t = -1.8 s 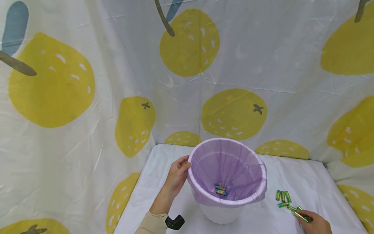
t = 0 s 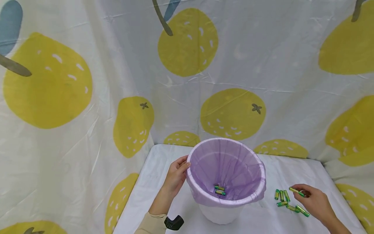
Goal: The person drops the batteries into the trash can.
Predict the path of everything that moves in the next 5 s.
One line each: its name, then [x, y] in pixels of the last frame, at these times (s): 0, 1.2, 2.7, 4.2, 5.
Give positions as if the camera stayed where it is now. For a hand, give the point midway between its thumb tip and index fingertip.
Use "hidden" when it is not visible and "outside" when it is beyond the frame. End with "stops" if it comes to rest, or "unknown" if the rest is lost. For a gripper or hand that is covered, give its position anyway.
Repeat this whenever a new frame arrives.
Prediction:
green and gold battery: [297, 192] [294, 179] [268, 157] hidden hidden
right hand: [297, 191] [295, 180] [269, 159] [223, 147] [238, 152]

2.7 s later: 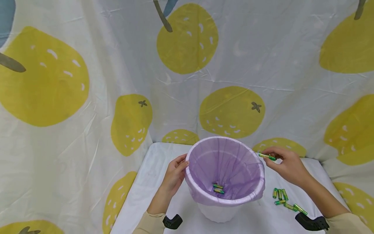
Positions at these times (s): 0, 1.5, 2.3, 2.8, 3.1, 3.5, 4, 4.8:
right hand: [268, 159] [223, 146] [238, 151] [251, 152] [257, 154] [264, 156] [272, 160] [283, 167]

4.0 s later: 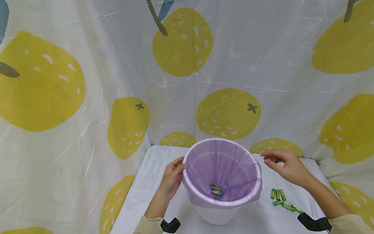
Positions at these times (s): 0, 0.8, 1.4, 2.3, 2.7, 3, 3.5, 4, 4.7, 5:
green and gold battery: [297, 209] [297, 209] [297, 209] [294, 207] [293, 207] [295, 207] [295, 207] [300, 209] [301, 207] [302, 203]
right hand: [268, 161] [279, 168] [282, 176] [291, 198] [291, 206] [293, 207] [300, 208] [302, 210] [302, 205] [302, 200]

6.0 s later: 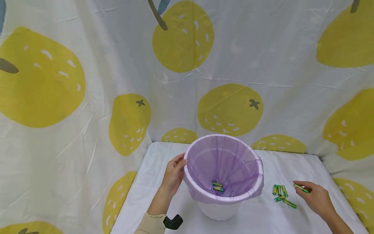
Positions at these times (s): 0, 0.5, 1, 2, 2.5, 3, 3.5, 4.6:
green and gold battery: [301, 188] [297, 184] [296, 179] [283, 160] [262, 152] [247, 152] [232, 167] hidden
right hand: [300, 186] [296, 182] [294, 179] [281, 160] [259, 154] [245, 154] [237, 151] [253, 154]

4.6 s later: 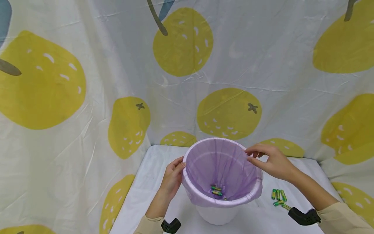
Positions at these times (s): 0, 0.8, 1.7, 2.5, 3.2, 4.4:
green and gold battery: [286, 207] [286, 207] [286, 207] [286, 207] [289, 208] [295, 207]
right hand: [252, 157] [269, 162] [290, 176] [291, 190] [295, 210] [295, 207]

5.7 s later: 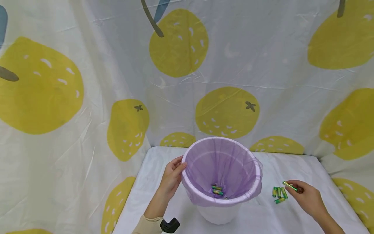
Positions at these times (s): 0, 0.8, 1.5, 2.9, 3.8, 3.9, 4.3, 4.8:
green and gold battery: [290, 187] [287, 175] [279, 164] [245, 151] hidden hidden hidden hidden
right hand: [291, 185] [287, 176] [280, 166] [246, 154] [228, 152] [228, 153] [239, 154] [252, 154]

